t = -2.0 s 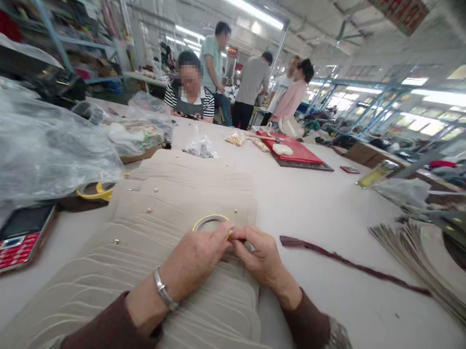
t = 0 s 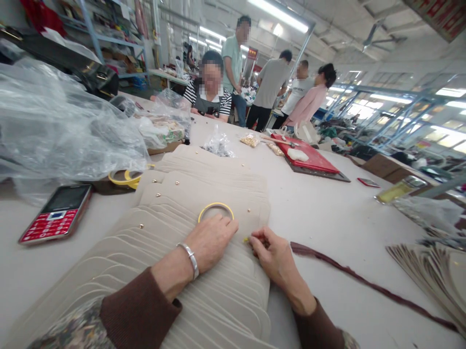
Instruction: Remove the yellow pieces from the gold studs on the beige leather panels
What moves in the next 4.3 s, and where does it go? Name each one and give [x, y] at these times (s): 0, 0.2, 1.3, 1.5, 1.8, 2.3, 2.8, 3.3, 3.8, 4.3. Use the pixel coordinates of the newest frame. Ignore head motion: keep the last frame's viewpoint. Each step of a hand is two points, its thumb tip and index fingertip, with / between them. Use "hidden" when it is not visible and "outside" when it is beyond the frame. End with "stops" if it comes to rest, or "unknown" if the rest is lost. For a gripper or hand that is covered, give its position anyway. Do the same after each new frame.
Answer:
yellow tape roll: [216, 217] [218, 218] [225, 221] [225, 222] [220, 217] [218, 219] [220, 219] [214, 207] [224, 218] [224, 216]
left hand: [226, 233]/[231, 238] [228, 234]/[231, 239] [238, 234]/[238, 238] [240, 232]/[239, 239] [231, 234]/[233, 240] [228, 234]/[232, 239] [231, 235]/[233, 240] [227, 222]/[227, 226] [237, 231]/[248, 217] [236, 231]/[236, 233]
right hand: [252, 239]/[249, 238] [250, 243]/[245, 245] [252, 237]/[244, 239] [250, 231]/[246, 236] [255, 218]/[251, 220] [251, 215]/[249, 211] [250, 215]/[247, 216] [258, 220]/[255, 218] [254, 226]/[247, 224] [251, 231]/[243, 236]

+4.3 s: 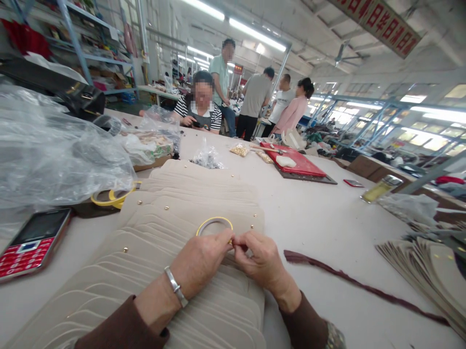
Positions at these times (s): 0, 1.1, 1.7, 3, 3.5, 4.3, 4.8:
yellow tape roll: [215, 231] [217, 233] [220, 236] hidden [75, 230] [194, 272] [209, 250]
left hand: [228, 246]/[228, 248] [233, 249]/[233, 253] [232, 255]/[232, 261] unknown
right hand: [242, 244]/[235, 250] [256, 248]/[256, 251] [252, 260]/[249, 267] [242, 257]/[240, 251] [250, 259]/[247, 260] [236, 290]/[224, 275] [244, 269]/[236, 279]

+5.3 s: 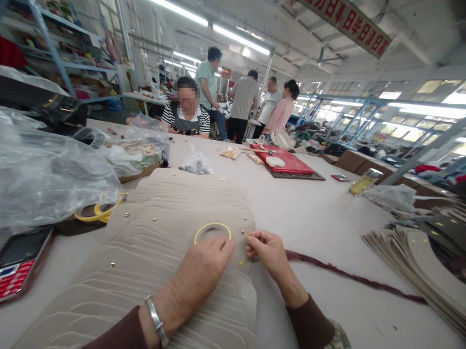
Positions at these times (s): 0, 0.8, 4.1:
yellow tape roll: [213, 238] [210, 237] outside
stack of beige leather panels: [157, 302] [157, 302] outside

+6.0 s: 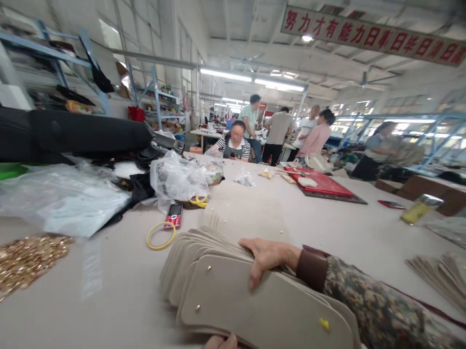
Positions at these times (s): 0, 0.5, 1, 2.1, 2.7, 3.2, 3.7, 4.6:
stack of beige leather panels: [251, 291] [243, 276] [235, 261] [222, 249] [220, 248] [224, 239] [217, 243] [220, 266]

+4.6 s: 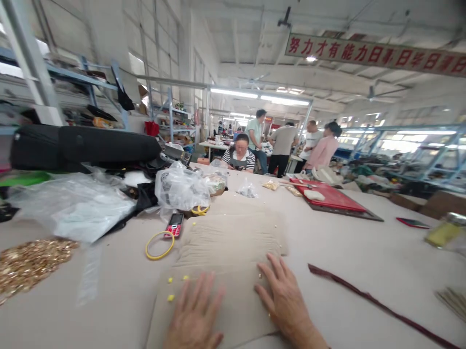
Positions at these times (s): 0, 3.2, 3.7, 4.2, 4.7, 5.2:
yellow tape roll: [159, 245] hidden hidden [264, 317] [245, 311] [244, 311]
stack of beige leather panels: [218, 281] [231, 282] stops

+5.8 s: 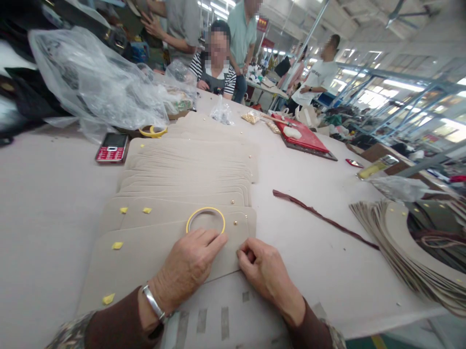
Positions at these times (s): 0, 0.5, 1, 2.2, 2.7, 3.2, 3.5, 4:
yellow tape roll: [206, 225] [212, 236] [209, 235] [204, 230] [194, 216] [210, 228] [215, 229] [217, 230]
small yellow tape piece: hidden hidden hidden [237, 236] [237, 246] [237, 260] stops
left hand: [215, 246]/[226, 244] [223, 257]/[232, 235] [222, 256]/[231, 255] [215, 247]/[220, 250] [208, 233]/[213, 234] [224, 245]/[236, 226] [231, 249]/[235, 238] [234, 244]/[237, 230]
right hand: [245, 257]/[243, 263] [239, 256]/[232, 246] [240, 254]/[232, 261] [243, 236]/[242, 238] [239, 235]/[236, 241] [244, 245]/[238, 236] [239, 247]/[231, 252] [246, 248]/[241, 235]

